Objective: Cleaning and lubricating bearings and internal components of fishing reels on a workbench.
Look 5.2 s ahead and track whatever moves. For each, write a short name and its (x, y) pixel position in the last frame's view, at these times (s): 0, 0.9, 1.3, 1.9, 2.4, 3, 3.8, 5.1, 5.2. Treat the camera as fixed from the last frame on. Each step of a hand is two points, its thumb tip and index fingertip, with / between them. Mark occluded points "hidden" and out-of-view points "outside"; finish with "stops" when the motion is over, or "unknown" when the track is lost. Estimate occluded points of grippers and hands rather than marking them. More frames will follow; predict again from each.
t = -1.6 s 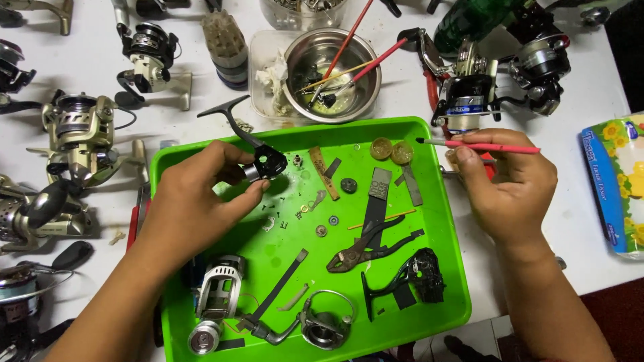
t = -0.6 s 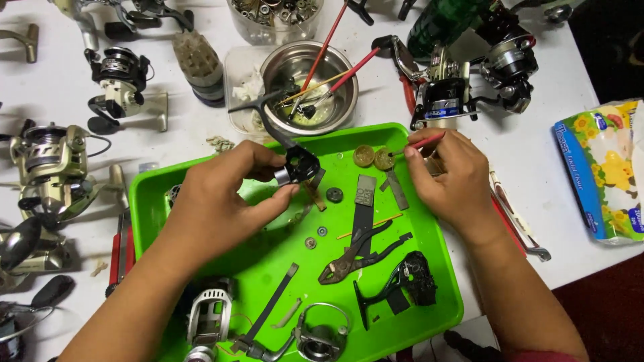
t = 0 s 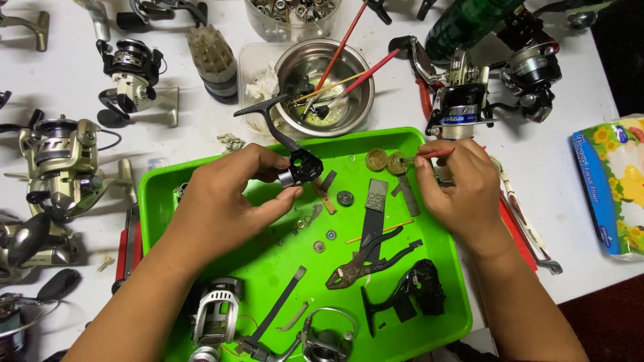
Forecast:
pink-handled paintbrush: (427, 155) (469, 141) (538, 124) (370, 151) (360, 149) (347, 168) (345, 170) (349, 168) (353, 166)
right hand: (424, 157)/(425, 154) (453, 144)/(462, 133) (526, 128)/(546, 109) (348, 157)/(354, 139) (344, 157)/(346, 140) (327, 176)/(330, 156) (323, 174)/(331, 163) (326, 171)/(335, 161) (331, 165)/(341, 158)

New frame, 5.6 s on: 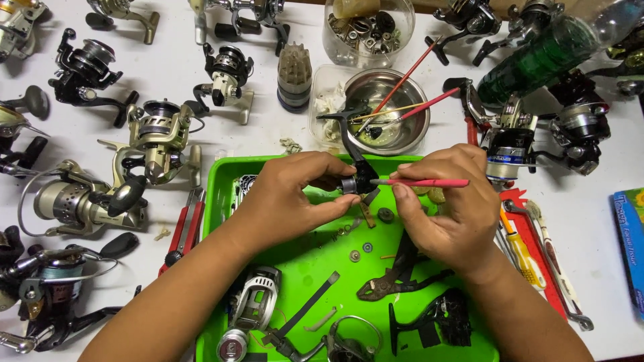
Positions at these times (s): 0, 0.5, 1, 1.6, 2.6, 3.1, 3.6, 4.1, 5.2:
black fishing reel body with silver collar: (363, 176) (363, 176) (361, 176) (361, 176) (361, 175) (360, 173) (359, 171) (359, 172) (354, 162)
pink-handled paintbrush: (418, 183) (416, 185) (406, 189) (406, 187) (407, 184) (414, 183) (426, 177) (419, 177) (567, 179)
left hand: (356, 200)/(350, 175) (356, 202)/(350, 177) (356, 201)/(349, 174) (356, 201)/(351, 175) (353, 200)/(347, 177) (352, 199)/(345, 176) (350, 196)/(344, 175) (351, 196)/(345, 175) (343, 187)/(338, 167)
right hand: (397, 182)/(406, 174) (397, 182)/(405, 177) (391, 183)/(392, 179) (390, 184)/(391, 178) (387, 183)/(392, 175) (396, 181)/(400, 178) (405, 175)/(413, 170) (399, 175)/(406, 171) (532, 169)/(542, 164)

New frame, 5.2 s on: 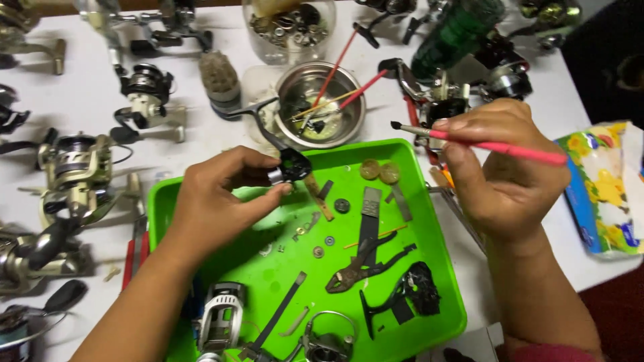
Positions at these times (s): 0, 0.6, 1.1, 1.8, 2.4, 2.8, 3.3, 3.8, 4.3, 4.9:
black fishing reel body with silver collar: (291, 162) (277, 184) (242, 211) (248, 220) stops
pink-handled paintbrush: (478, 144) (416, 208) (415, 208) (416, 210) (416, 210) (431, 201) (420, 169) (417, 169) (469, 150) (397, 155)
small metal ball bearing: (329, 240) (329, 240) (329, 240) hidden hidden (324, 177) (309, 175) stops
left hand: (285, 189)/(275, 170) (272, 211)/(260, 189) (243, 234)/(227, 213) (323, 246)/(321, 242) (329, 229)/(329, 230) (321, 184)/(327, 171) (304, 191)/(310, 166) (306, 191)/(314, 167) (309, 190)/(315, 169) (304, 188)/(313, 167)
right hand: (448, 139)/(455, 133) (421, 212)/(409, 204) (411, 210)/(405, 207) (417, 208)/(406, 207) (416, 210)/(408, 206) (421, 201)/(420, 197) (412, 168)/(410, 168) (411, 169)/(406, 168) (462, 152)/(457, 145) (387, 160)/(381, 150)

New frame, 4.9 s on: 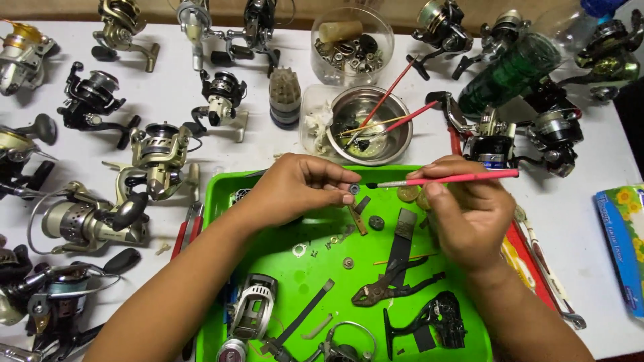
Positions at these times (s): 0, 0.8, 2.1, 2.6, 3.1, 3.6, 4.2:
pink-handled paintbrush: (443, 180) (420, 198) (423, 199) (424, 198) (423, 203) (420, 201) (415, 200)
right hand: (432, 183)/(428, 174) (405, 198)/(403, 189) (405, 197)/(404, 192) (407, 195)/(405, 191) (407, 202)/(406, 196) (405, 199)/(404, 193) (399, 198)/(399, 192)

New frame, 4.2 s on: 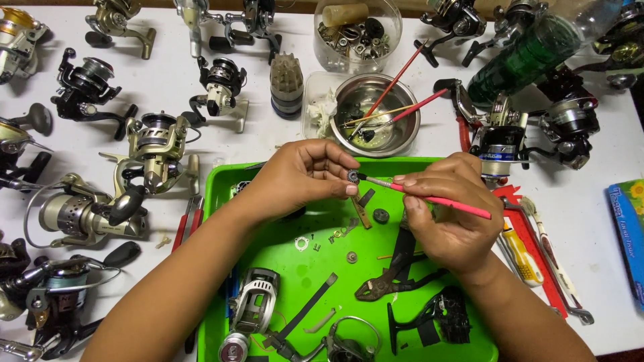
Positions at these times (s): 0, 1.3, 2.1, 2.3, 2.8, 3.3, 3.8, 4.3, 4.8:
pink-handled paintbrush: (424, 195) (424, 192) (428, 196) (431, 199) (432, 199) (431, 199) (427, 196) (424, 195) (436, 178)
right hand: (407, 192)/(406, 186) (406, 188)/(409, 182) (412, 195)/(412, 186) (417, 198)/(418, 191) (418, 198)/(418, 191) (416, 196)/(416, 188) (408, 191)/(409, 186) (407, 190)/(404, 185) (424, 179)/(421, 172)

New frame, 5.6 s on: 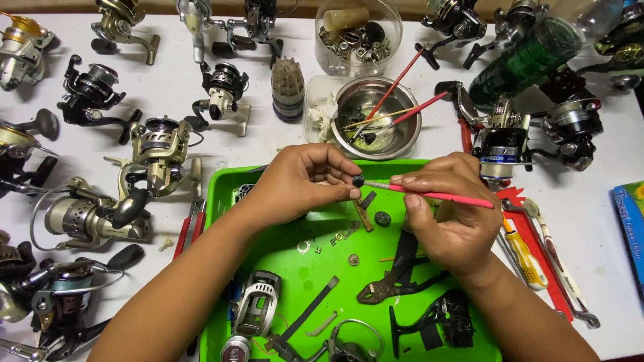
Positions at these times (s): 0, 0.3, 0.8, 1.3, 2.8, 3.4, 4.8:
pink-handled paintbrush: (425, 193) (424, 194) (457, 182) (467, 233) hidden hidden hidden
small metal ball bearing: (358, 181) (359, 181) (356, 171) (344, 154) (333, 197) (334, 191) (346, 206)
left hand: (356, 196)/(357, 175) (355, 194)/(359, 174) (351, 186)/(358, 165) (343, 171)/(343, 146) (329, 200)/(338, 184) (325, 189)/(343, 178) (255, 206)/(314, 158)
right hand: (408, 191)/(404, 184) (411, 188)/(407, 182) (443, 179)/(442, 174) (471, 228)/(460, 227) (351, 222)/(335, 207) (343, 192)/(349, 195) (344, 208)/(349, 202)

